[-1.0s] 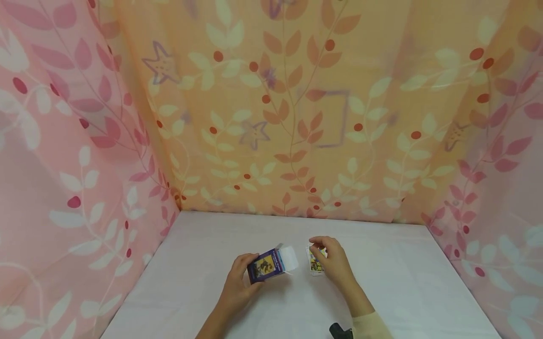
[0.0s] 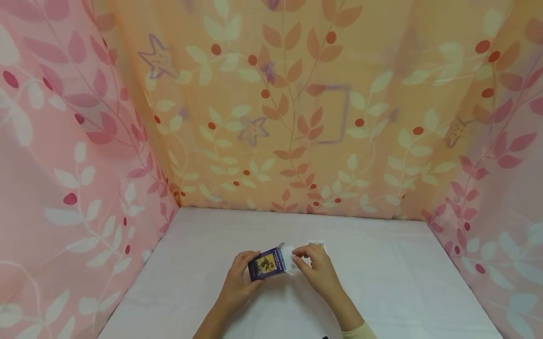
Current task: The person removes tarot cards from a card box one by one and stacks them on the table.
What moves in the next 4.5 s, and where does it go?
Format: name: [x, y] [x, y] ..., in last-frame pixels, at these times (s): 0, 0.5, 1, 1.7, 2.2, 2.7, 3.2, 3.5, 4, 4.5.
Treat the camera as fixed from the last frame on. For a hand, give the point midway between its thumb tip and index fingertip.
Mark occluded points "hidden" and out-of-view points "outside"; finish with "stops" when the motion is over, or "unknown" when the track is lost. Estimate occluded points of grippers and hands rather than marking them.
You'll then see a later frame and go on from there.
card with printed text: hidden hidden hidden [285, 259] [286, 260] [289, 257] [290, 255] [293, 254] [301, 250] [308, 247]
right hand: [292, 258] [287, 262] [284, 264] [286, 263] [290, 259] [298, 253] [306, 248] [311, 246] [318, 242] [325, 237]

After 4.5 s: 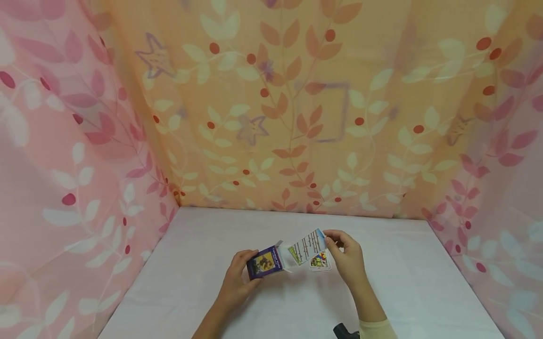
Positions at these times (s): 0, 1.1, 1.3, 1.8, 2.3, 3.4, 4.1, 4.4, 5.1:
card with printed text: [307, 247] [319, 250] stops

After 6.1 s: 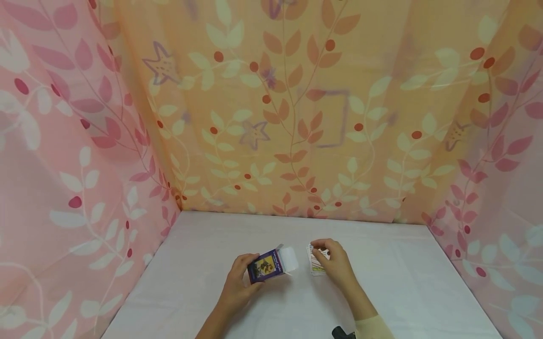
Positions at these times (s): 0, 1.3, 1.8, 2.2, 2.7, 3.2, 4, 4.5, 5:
right hand: [312, 249] [297, 262] [291, 268] [290, 269] [288, 271] [287, 271] [292, 268] [296, 264] [301, 260]

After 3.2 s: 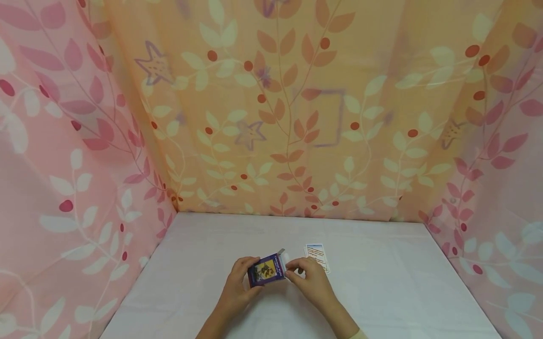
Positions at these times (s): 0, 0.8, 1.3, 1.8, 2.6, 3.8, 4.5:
tarot card with throned figure: hidden [285, 264] [286, 264] [286, 262] [292, 257] [305, 256] [319, 254]
right hand: [284, 272] [289, 268] [293, 265] [298, 261] [310, 254] [322, 247] [331, 239]

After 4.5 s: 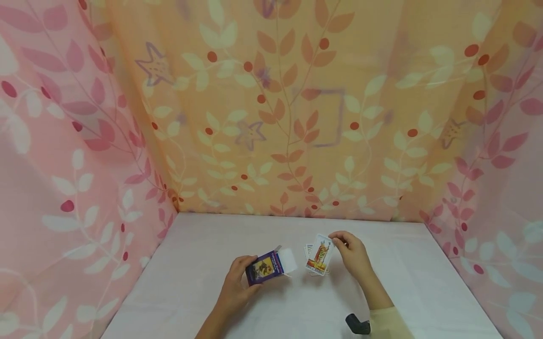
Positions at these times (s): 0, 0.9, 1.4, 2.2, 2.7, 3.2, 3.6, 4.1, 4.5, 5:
right hand: [332, 239] [323, 239] [320, 242] [319, 242] [319, 244] [318, 242] [310, 240] [300, 245] [293, 254] [288, 262]

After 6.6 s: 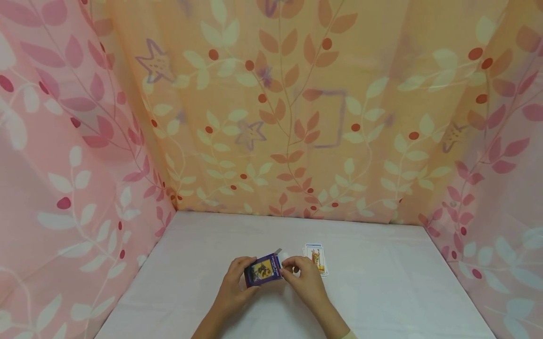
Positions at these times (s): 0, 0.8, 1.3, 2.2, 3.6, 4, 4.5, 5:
blue moon tarot card: hidden [281, 264] [286, 260] [298, 255] [318, 256] stops
right hand: [280, 270] [286, 265] [297, 258] [315, 248] [325, 239] [322, 237] [318, 240] [318, 241]

